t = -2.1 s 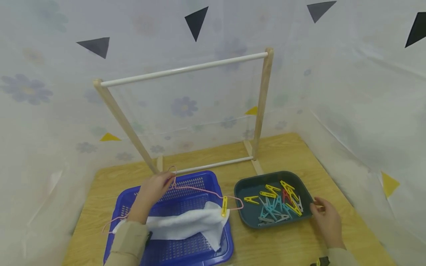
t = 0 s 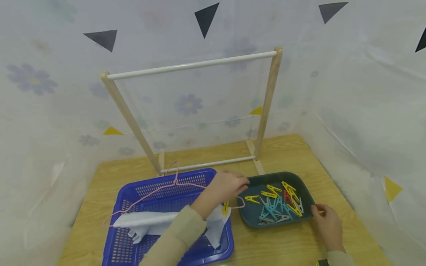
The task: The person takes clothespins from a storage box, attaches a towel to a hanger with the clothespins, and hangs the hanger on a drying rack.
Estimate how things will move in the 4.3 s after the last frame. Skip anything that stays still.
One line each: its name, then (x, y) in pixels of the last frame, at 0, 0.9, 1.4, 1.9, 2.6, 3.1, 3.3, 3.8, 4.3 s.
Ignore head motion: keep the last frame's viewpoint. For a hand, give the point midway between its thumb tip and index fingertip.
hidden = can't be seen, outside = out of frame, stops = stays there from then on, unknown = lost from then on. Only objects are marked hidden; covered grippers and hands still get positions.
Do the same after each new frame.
left hand: (250, 186) (270, 204) (275, 210) (279, 213) (287, 214) (282, 218) (280, 217) (278, 214) (278, 209)

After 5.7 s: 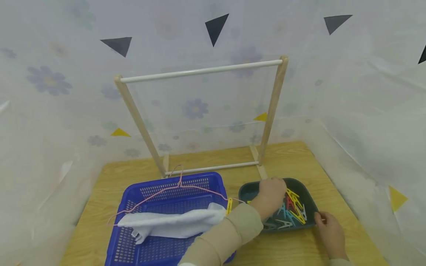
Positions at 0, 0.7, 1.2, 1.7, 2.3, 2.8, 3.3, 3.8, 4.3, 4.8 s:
left hand: (282, 194) (274, 186) (260, 179) (247, 182) (239, 184) (230, 182) (222, 183) (218, 184) (209, 187) (205, 190)

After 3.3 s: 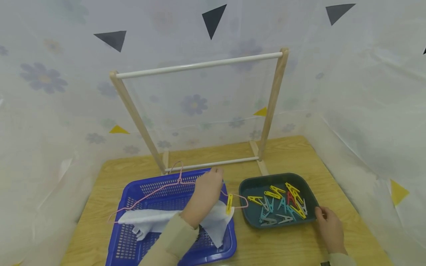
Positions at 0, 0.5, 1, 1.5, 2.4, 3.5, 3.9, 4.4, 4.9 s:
teal clothespin: hidden hidden hidden hidden hidden (189, 194) (183, 195) (173, 196) (164, 198)
left hand: (222, 180) (217, 181) (209, 184) (204, 187) (198, 190) (191, 191) (184, 193) (174, 195) (166, 197)

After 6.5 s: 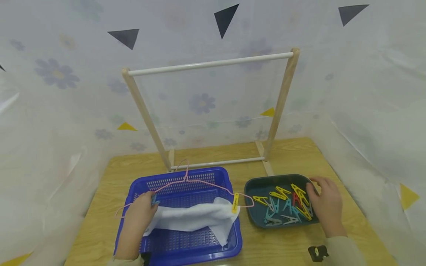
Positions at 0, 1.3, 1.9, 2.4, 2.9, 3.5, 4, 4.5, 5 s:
right hand: (312, 182) (281, 173) (266, 170) (257, 169) (243, 168) (230, 171) (220, 175) (217, 177) (212, 177)

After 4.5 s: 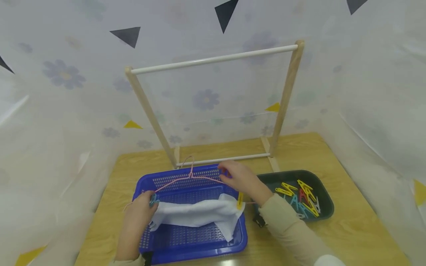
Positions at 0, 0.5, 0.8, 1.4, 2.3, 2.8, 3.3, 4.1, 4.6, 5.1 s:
pink wire hanger: (191, 177) (191, 177) (191, 177) (191, 177) (191, 177) (188, 175) (185, 175) (178, 174) (177, 171) (181, 168)
white towel: (192, 214) (192, 214) (192, 214) (192, 214) (192, 214) (191, 213) (191, 213) (191, 207) (193, 204) (195, 198)
teal clothespin: (154, 199) (153, 200) (152, 200) (152, 201) (150, 203) (150, 204) (149, 205) (148, 201) (146, 197) (143, 196)
yellow clothespin: (240, 200) (240, 200) (240, 200) hidden hidden hidden hidden (240, 180) (243, 175) (250, 169)
left hand: (157, 199) (156, 199) (156, 200) (154, 201) (153, 202) (153, 203) (153, 203) (151, 201) (149, 195) (146, 194)
right hand: (221, 174) (216, 174) (212, 175) (207, 178) (208, 181) (208, 180) (204, 179) (200, 178) (202, 174) (206, 168)

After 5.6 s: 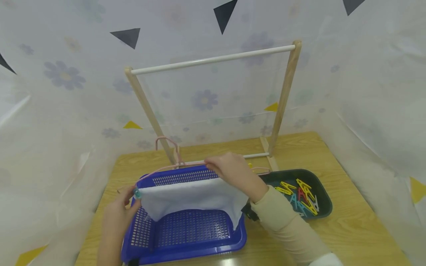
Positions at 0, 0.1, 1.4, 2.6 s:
teal clothespin: (138, 194) (136, 194) (142, 192) (146, 190)

